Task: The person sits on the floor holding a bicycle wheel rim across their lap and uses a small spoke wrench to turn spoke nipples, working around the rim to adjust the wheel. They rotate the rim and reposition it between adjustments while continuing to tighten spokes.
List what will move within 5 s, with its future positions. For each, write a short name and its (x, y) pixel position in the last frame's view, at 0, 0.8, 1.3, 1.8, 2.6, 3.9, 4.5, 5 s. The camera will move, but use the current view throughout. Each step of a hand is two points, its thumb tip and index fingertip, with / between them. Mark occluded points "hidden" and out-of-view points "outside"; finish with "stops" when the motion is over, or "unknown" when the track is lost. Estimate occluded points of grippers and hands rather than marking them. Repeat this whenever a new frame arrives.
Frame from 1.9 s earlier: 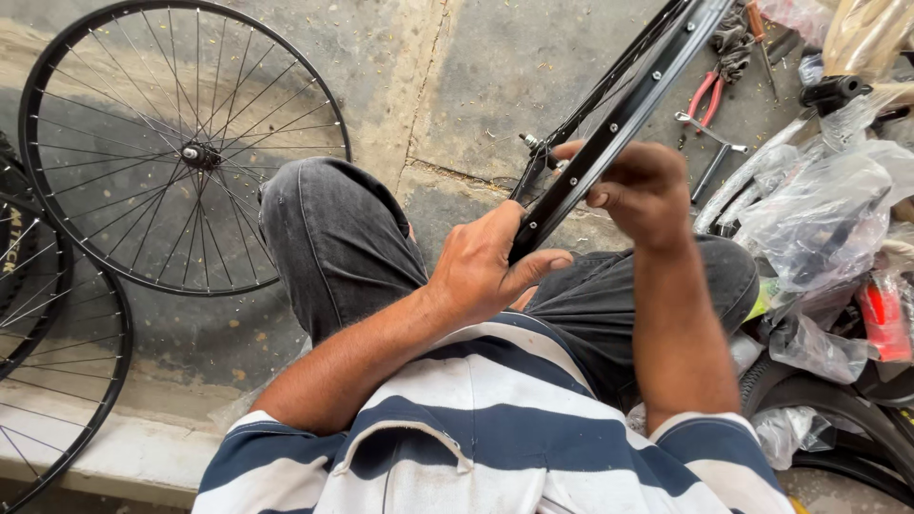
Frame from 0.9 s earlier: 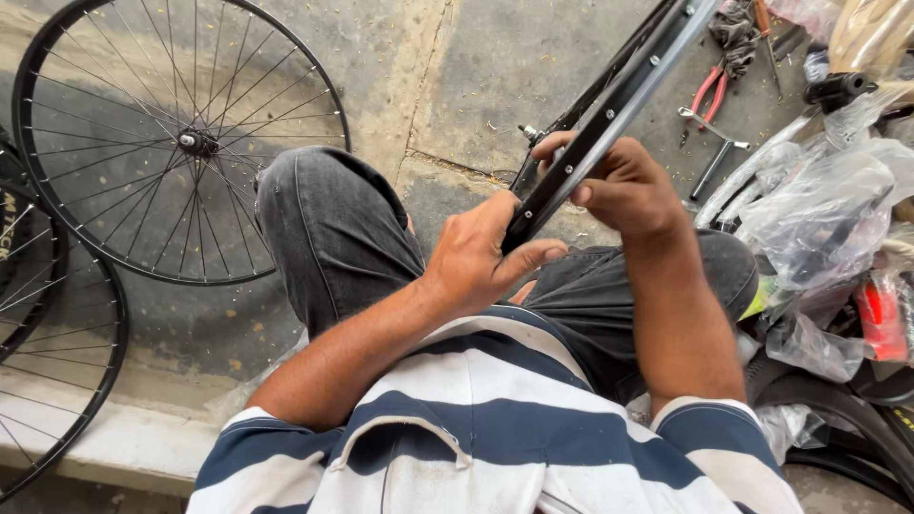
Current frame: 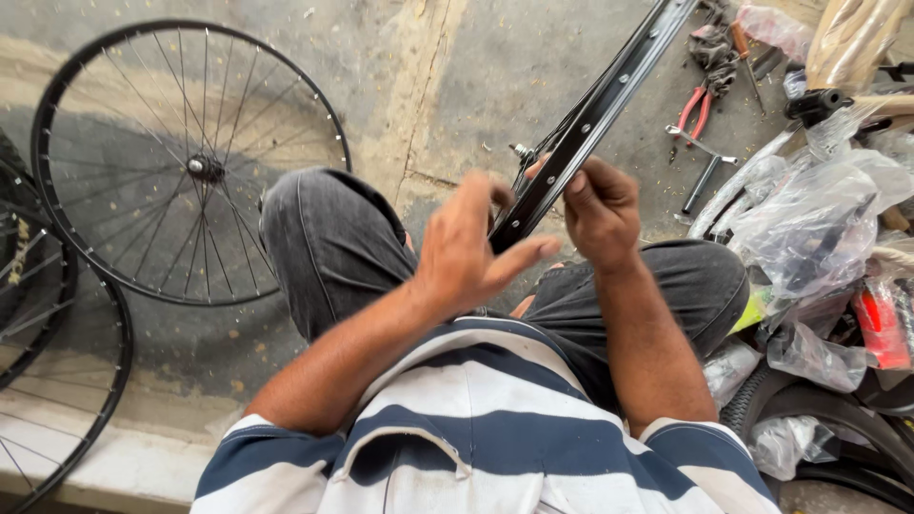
black spoked bicycle wheel: (586, 128) (580, 126) (592, 128) (598, 122) (590, 135) (581, 139) (575, 134) (569, 116)
left hand: (558, 240)/(510, 196) (516, 256)/(508, 156) (526, 259)/(505, 154) (532, 259)/(509, 154) (530, 264)/(500, 156) (504, 261)/(518, 175) (541, 262)/(506, 149) (525, 248)/(488, 142)
right hand: (578, 175)/(557, 158) (556, 179)/(550, 152) (540, 179)/(574, 156) (544, 161)/(588, 169) (559, 208)/(543, 179) (572, 187)/(567, 170) (531, 209)/(552, 187) (529, 191)/(514, 156)

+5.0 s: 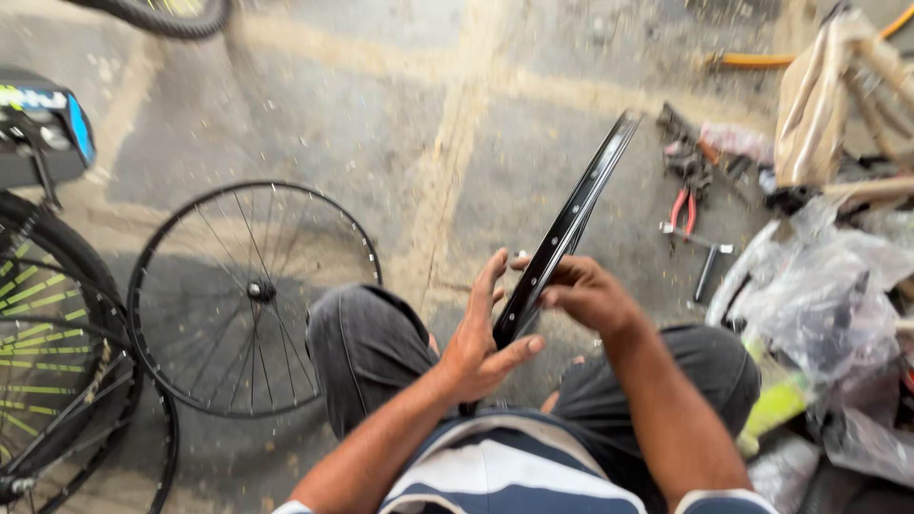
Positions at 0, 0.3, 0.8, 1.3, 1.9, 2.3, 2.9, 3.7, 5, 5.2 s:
black spoked bicycle wheel: (563, 228) (554, 238) (560, 230) (574, 235) (558, 229) (566, 235) (571, 236) (567, 224) (583, 242) (586, 237)
small metal spoke wrench: hidden hidden hidden (565, 299) (557, 274) hidden hidden (567, 285) (579, 301) (581, 304)
left hand: (538, 344)/(496, 255) (536, 340)/(494, 252) (535, 344)/(493, 256) (554, 354)/(509, 259) (557, 293)/(544, 197) (528, 351)/(508, 253) (533, 356)/(507, 255) (527, 344)/(501, 251) (559, 361)/(508, 261) (560, 361)/(509, 262)
right hand: (539, 293)/(521, 264) (529, 293)/(538, 276) (529, 300)/(509, 271) (561, 301)/(564, 280) (560, 286)/(562, 270) (570, 276)/(553, 266) (552, 279)/(544, 245) (533, 268)/(552, 260) (553, 304)/(541, 275) (544, 276)/(573, 281)

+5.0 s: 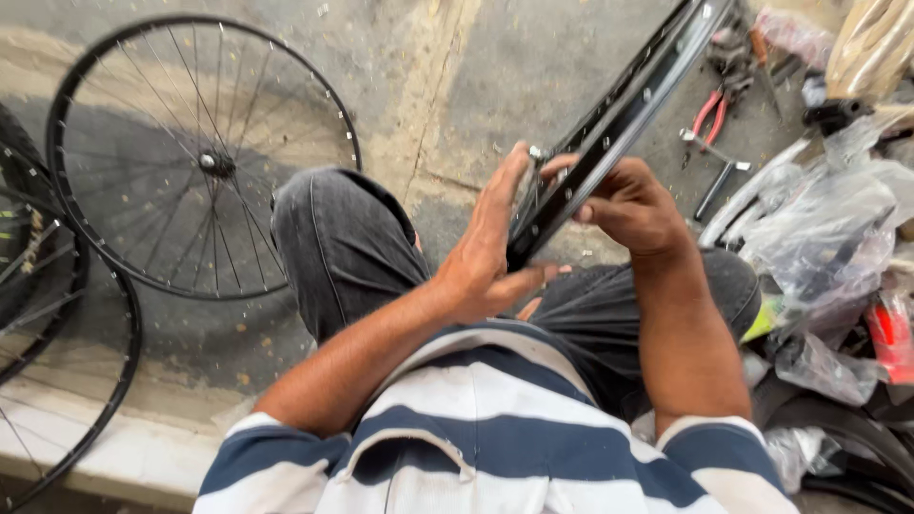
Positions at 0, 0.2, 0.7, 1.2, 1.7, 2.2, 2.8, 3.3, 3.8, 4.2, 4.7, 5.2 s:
black spoked bicycle wheel: (607, 140) (611, 135) (615, 136) (601, 135) (604, 133) (577, 128) (587, 127) (612, 136) (593, 131) (585, 125) (598, 128) (621, 143)
small metal spoke wrench: (586, 209) (588, 212) (589, 206) (591, 200) (592, 194) (572, 170) hidden hidden (573, 196) (577, 198) (584, 199) hidden
left hand: (553, 270)/(516, 154) (553, 271)/(517, 155) (553, 269)/(520, 155) (548, 269)/(520, 158) (552, 265)/(513, 153) (555, 224)/(557, 115) (534, 264)/(523, 165) (548, 272)/(530, 157) (527, 254)/(517, 136) (531, 258)/(511, 217) (551, 263)/(516, 242) (559, 277)/(523, 254)
right hand: (558, 210)/(549, 174) (551, 176)/(584, 186) (572, 212)/(561, 160) (538, 176)/(548, 155) (541, 187)/(569, 167) (581, 175)/(586, 163) (552, 190)/(560, 158) (585, 219)/(571, 187) (530, 192)/(532, 159) (544, 198)/(526, 168) (542, 163)/(580, 180) (591, 219)/(569, 171)

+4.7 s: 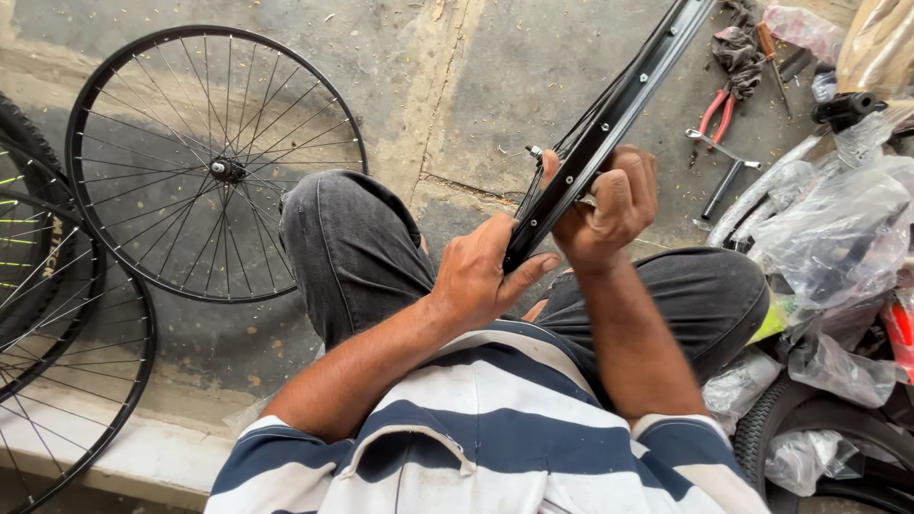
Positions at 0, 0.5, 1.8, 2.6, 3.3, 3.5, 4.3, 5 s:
black spoked bicycle wheel: (600, 128) (623, 143) (591, 143) (583, 145) (597, 146) (591, 139) (613, 129) (615, 137)
left hand: (555, 264)/(520, 244) (563, 278)/(527, 256) (554, 256)/(517, 194) (524, 267)/(523, 183) (564, 268)/(546, 203) (555, 262)/(535, 202) (564, 273)/(541, 212) (563, 280)/(540, 218)
right hand: (545, 165)/(583, 181) (595, 219)/(571, 172) (557, 195)/(547, 162) (585, 166)/(577, 142) (583, 192)/(576, 143) (551, 170)/(579, 143) (557, 162)/(597, 170) (543, 182)/(584, 155)

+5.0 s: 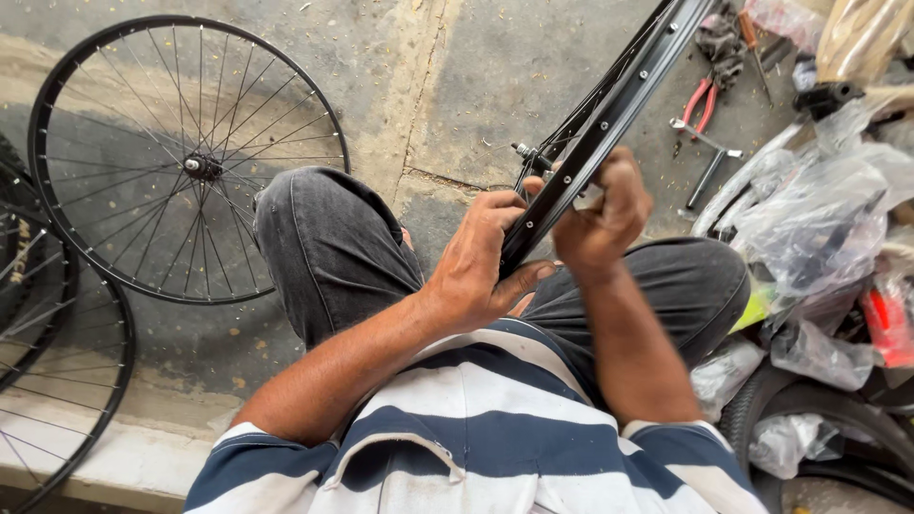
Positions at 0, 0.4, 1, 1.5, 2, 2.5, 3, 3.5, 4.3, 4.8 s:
black spoked bicycle wheel: (600, 128) (604, 134) (601, 129) (604, 134) (606, 133) (602, 128) (600, 129) (588, 126) (583, 114) (587, 105)
left hand: (550, 273)/(527, 212) (548, 278)/(528, 221) (552, 274)/(527, 213) (554, 275)/(528, 216) (552, 277)/(530, 217) (552, 276)/(529, 215) (548, 272)/(523, 221) (543, 271)/(515, 218) (506, 256)/(513, 177) (531, 251)/(503, 146)
right hand: (529, 175)/(569, 147) (531, 149)/(547, 128) (545, 154)/(572, 175) (580, 205)/(561, 152) (532, 195)/(554, 170) (529, 186)/(584, 164) (529, 166)/(546, 138) (555, 193)/(545, 155) (572, 173)/(562, 150) (528, 189)/(552, 165)

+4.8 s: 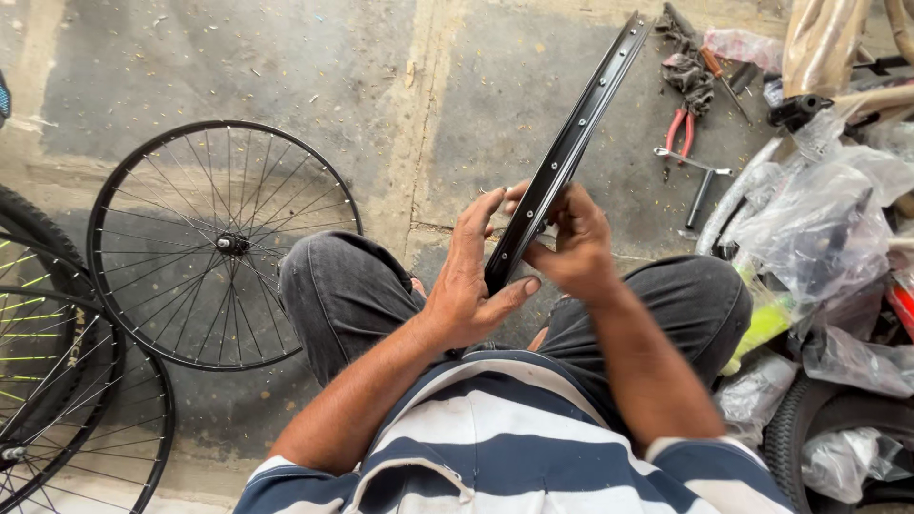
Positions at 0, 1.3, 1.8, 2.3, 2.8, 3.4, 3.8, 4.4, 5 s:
black spoked bicycle wheel: (564, 150) (565, 179) (580, 176) (570, 181) (573, 175) (566, 176) (551, 179) (573, 192) (571, 157)
small metal spoke wrench: hidden hidden (575, 246) (570, 242) (569, 240) (567, 237) hidden hidden (567, 219)
left hand: (533, 287)/(493, 194) (547, 302)/(485, 208) (555, 308)/(496, 210) (552, 305)/(494, 209) (552, 305)/(491, 209) (548, 303)/(489, 209) (555, 254)/(532, 151) (549, 303)/(522, 214) (551, 276)/(508, 199)
right hand: (524, 230)/(542, 205) (516, 234)/(508, 217) (528, 232)/(557, 224) (522, 237)/(545, 201) (518, 222)/(517, 191) (515, 229)/(552, 220) (556, 226)/(555, 212) (599, 191)/(582, 176) (571, 216)/(532, 184)

